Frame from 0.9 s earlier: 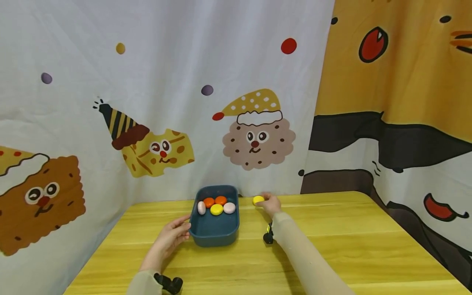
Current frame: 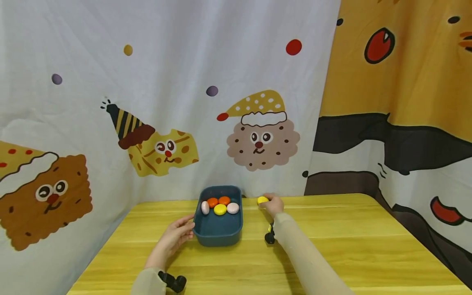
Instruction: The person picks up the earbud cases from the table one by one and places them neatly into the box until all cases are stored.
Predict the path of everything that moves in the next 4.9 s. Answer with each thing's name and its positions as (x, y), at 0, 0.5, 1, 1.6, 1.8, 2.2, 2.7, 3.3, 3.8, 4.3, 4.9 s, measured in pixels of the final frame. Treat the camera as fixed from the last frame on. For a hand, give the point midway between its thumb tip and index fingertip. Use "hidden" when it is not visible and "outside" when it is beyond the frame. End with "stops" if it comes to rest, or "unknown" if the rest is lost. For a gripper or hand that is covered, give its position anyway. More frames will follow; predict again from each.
yellow earbud case: (263, 200) (263, 198) (266, 192) (270, 186) (272, 184) (274, 181) (275, 178) (270, 179) (256, 184) (247, 188) (241, 192)
right hand: (263, 201) (264, 198) (266, 191) (270, 185) (272, 182) (274, 180) (275, 177) (270, 177) (256, 181) (247, 186) (242, 190)

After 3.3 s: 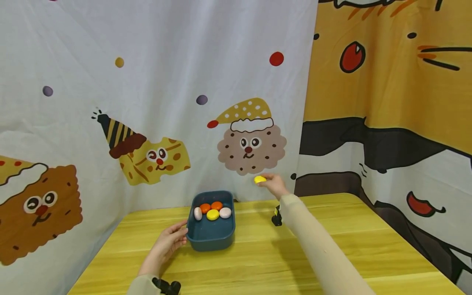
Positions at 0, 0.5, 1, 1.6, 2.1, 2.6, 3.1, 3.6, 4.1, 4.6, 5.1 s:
yellow earbud case: (260, 179) (247, 185) (238, 189) (232, 193) (229, 196) (224, 193) (222, 195) (220, 201) (219, 206) (201, 226) (201, 226)
right hand: (260, 180) (247, 184) (238, 189) (233, 193) (229, 196) (225, 193) (223, 195) (222, 202) (221, 207) stops

